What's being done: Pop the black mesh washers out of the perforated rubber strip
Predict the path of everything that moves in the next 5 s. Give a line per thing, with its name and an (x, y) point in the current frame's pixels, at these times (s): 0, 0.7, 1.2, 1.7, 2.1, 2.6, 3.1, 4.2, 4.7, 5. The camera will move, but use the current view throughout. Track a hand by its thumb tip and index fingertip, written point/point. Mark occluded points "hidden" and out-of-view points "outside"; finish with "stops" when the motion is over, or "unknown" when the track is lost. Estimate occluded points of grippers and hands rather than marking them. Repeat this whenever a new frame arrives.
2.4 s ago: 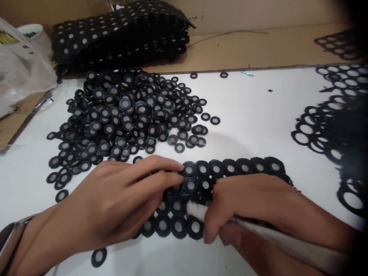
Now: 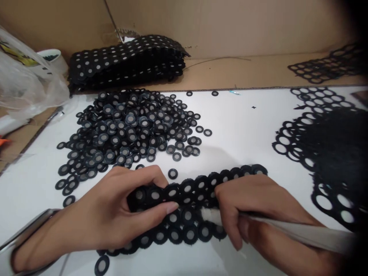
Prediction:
black rubber strip of mesh washers: (189, 207) (181, 208) (173, 211) (179, 203) (166, 203) (161, 204) (168, 194) (176, 198) (173, 205) (178, 197)
white tape-wrapped stick tool: (276, 228) (308, 222) (284, 256) (312, 215) (297, 240) (284, 236) (275, 223) (253, 264) (253, 239) (253, 239)
left hand: (168, 199)/(163, 191) (157, 186)/(146, 183) (156, 192)/(142, 188) (149, 180)/(138, 186) (144, 180)/(124, 189) (139, 181)/(118, 190) unknown
right hand: (236, 225)/(238, 247) (244, 215)/(256, 247) (224, 229)/(223, 251) (242, 208)/(268, 233) (234, 218)/(243, 241) (229, 220)/(233, 245) (226, 207)/(218, 239) (217, 249)/(185, 266) (204, 228)/(186, 216) (207, 217)/(196, 221)

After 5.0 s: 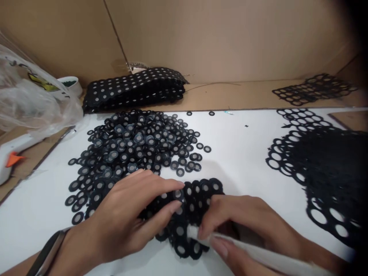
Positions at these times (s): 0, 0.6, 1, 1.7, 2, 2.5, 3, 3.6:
white tape-wrapped stick tool: (253, 252) (243, 235) (245, 237) (244, 234) (245, 237) (247, 238) (243, 235) (244, 235)
right hand: (211, 232)/(202, 236) (206, 235)/(200, 229) (207, 235)/(198, 225) (204, 232)/(199, 232) (205, 234)/(200, 229) (209, 240)/(200, 223) (204, 228)/(200, 239) (204, 234)/(199, 233)

